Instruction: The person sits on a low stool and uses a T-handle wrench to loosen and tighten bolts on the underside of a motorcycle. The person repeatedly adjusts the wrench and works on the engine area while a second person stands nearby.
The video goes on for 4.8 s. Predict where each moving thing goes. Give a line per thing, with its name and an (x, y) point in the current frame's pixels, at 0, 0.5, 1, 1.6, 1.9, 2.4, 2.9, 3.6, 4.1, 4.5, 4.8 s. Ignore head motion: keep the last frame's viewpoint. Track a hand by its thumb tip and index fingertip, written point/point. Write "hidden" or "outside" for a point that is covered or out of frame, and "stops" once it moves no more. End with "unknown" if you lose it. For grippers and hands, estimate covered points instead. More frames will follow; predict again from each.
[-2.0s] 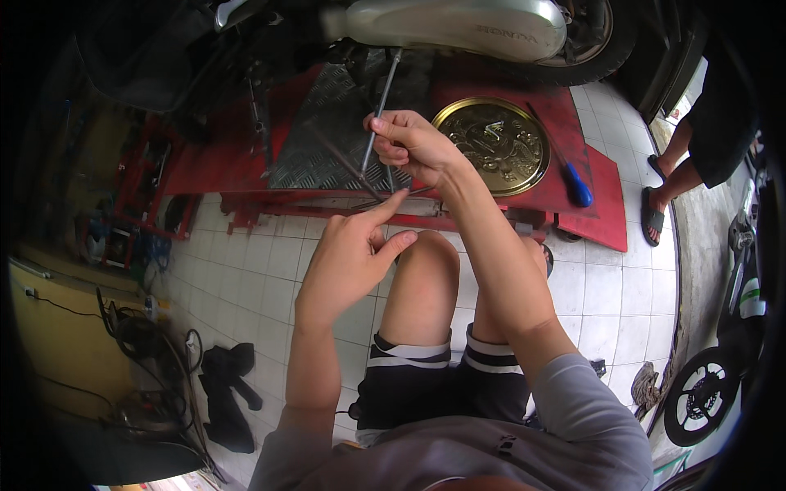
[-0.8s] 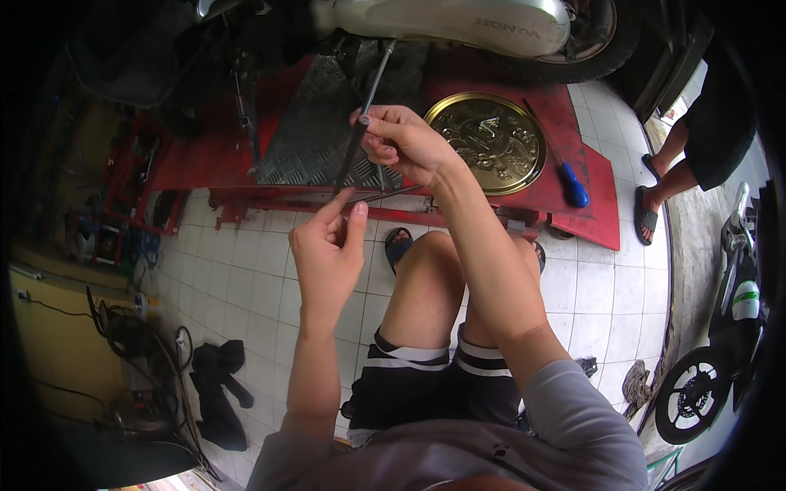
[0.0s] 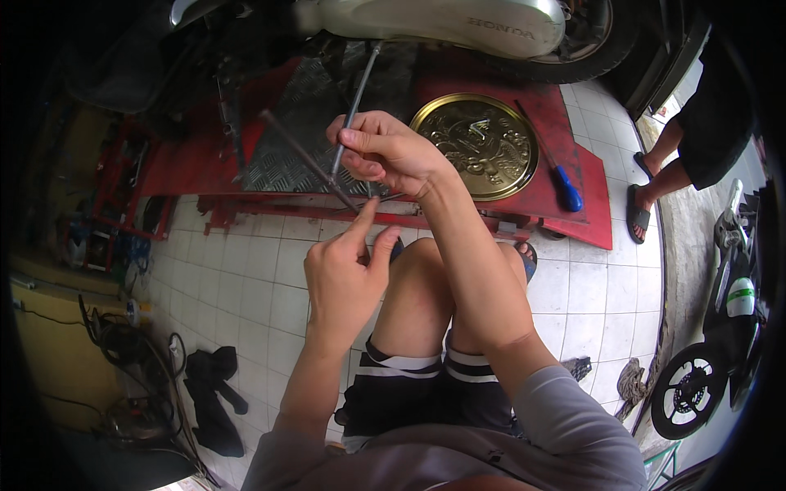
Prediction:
metal T-handle wrench: (350, 117) (339, 121) (348, 114) (338, 118) (335, 120) (333, 131) (339, 119) (333, 117) (356, 120) (355, 118) (349, 109)
left hand: (387, 226)/(376, 201) (299, 189)/(337, 172) (387, 219)/(384, 180) (290, 193)/(325, 178) (372, 195)/(373, 148) (272, 170)/(288, 152) (286, 191)/(324, 179) (289, 182)/(334, 168) (380, 217)/(401, 170) (357, 205)/(317, 166) (336, 185)/(325, 133)
right hand: (343, 135)/(337, 145) (326, 134)/(319, 147) (337, 131)/(332, 147) (316, 142)/(315, 156) (318, 142)/(321, 153) (326, 142)/(325, 154) (333, 123)/(329, 131) (326, 124)/(319, 126) (357, 102)/(345, 114) (359, 100)/(345, 111) (339, 126)/(340, 138)

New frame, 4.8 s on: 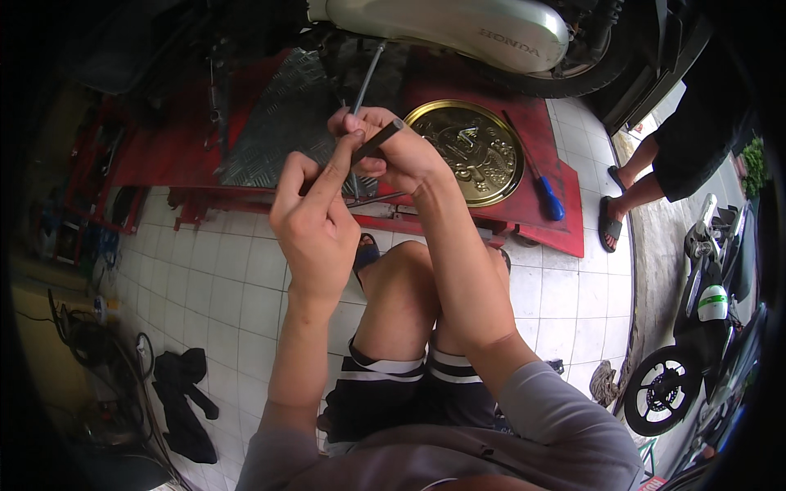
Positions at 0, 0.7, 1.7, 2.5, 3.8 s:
metal T-handle wrench: (359, 103) (346, 114) (355, 109) (502, 154) (508, 156)
left hand: (336, 182)/(335, 126) (312, 176)/(327, 172) (309, 168)/(333, 197) (420, 141)/(418, 137) (456, 108)/(459, 106)
right hand: (345, 120)/(343, 133) (327, 130)/(327, 145) (347, 111)/(339, 139) (530, 188)/(529, 194) (544, 192)/(545, 194)

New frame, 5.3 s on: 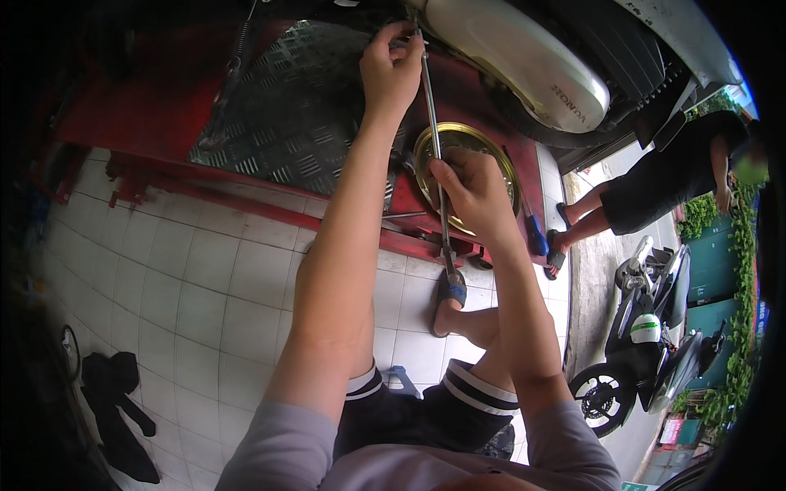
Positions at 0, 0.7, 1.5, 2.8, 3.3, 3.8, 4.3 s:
metal T-handle wrench: (435, 135) (423, 123) (416, 100) (396, 60) (400, 70) (382, 87) (376, 83)
left hand: (418, 38)/(414, 27) (412, 26)/(411, 15) (398, 60)/(412, 88) (378, 282)/(374, 191) (427, 242)/(367, 154) (353, 265)/(328, 179) (353, 270)/(319, 191)
right hand: (434, 165)/(438, 180) (416, 141)/(420, 154) (412, 70)/(395, 91) (387, 78)/(362, 85) (381, 79)/(357, 86) (389, 76)/(368, 80) (383, 73)/(363, 77)

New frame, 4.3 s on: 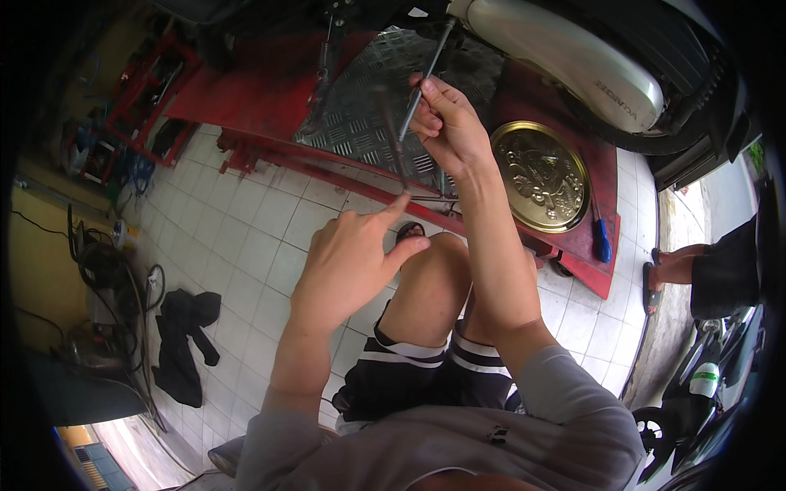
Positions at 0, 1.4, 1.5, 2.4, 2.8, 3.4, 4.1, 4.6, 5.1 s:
metal T-handle wrench: (420, 90) (414, 98) (414, 97) (420, 82) (406, 90) (403, 89) (411, 75) (457, 142) (610, 183)
left hand: (400, 230)/(381, 169) (380, 143)/(331, 93) (380, 143)/(333, 94) (407, 164)/(386, 131) (407, 154)/(373, 114) (391, 137)/(372, 119) (377, 107)/(393, 137) (435, 125)/(435, 129) (509, 180)/(494, 167)
right hand: (428, 81)/(413, 85) (415, 86)/(409, 105) (416, 85)/(410, 104) (420, 78)/(408, 90) (419, 77)/(407, 84) (420, 71)/(407, 77) (421, 58)/(406, 69) (457, 134)/(453, 162) (610, 190)/(610, 188)

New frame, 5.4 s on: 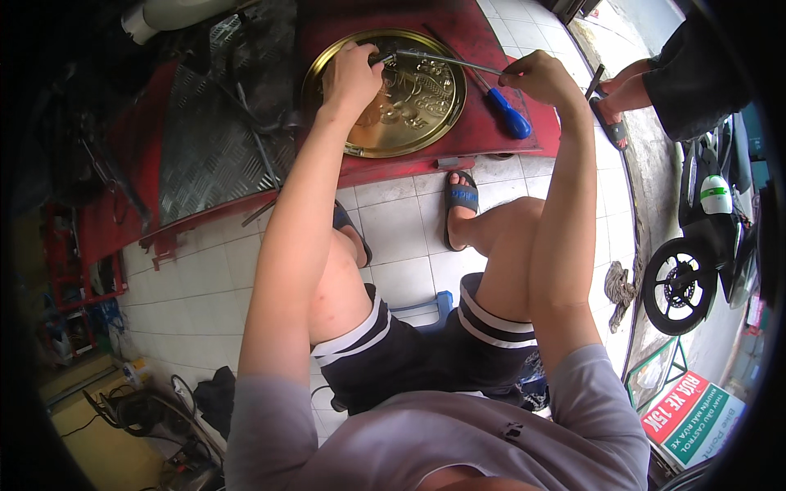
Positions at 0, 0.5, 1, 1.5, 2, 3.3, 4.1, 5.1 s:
metal T-handle wrench: (479, 68) (479, 75) (483, 78) (549, 50) (567, 51) (522, 21) (588, 17) (573, 10)
small metal bolt: (386, 58) (392, 55) (393, 52) outside outside hidden hidden hidden
left hand: (382, 64)/(377, 51) (393, 57)/(394, 53) (405, 53)/(406, 50) outside outside outside (590, 192)/(631, 142) (600, 208)/(553, 94)
right hand: (505, 81)/(504, 74) (504, 85)/(501, 83) (523, 101)/(518, 103) (562, 92)/(559, 111) (577, 84)/(575, 102) (523, 15)/(507, 45) (605, 25)/(568, 33) outside

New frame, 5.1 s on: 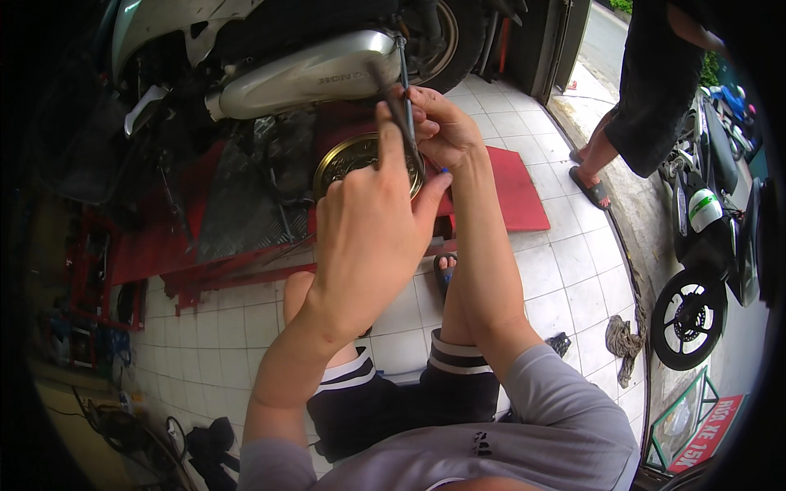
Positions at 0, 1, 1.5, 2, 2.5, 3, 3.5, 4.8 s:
metal T-handle wrench: (408, 98) (418, 104) (420, 99) (420, 104) (425, 97) (423, 100) (418, 82) hidden
left hand: (442, 195)/(399, 146) (451, 212)/(428, 150) (439, 133)/(425, 119) (462, 176)/(416, 127) (468, 203)/(444, 165) (464, 176)/(469, 131) (455, 129)/(436, 73) (467, 157)/(441, 149)
right hand: (415, 90)/(396, 94) (419, 81)/(401, 83) (428, 81)/(408, 89) (429, 87)/(406, 92) (427, 77)/(406, 81) (425, 77)/(410, 84) (424, 70)/(411, 78) (445, 77)/(430, 74)

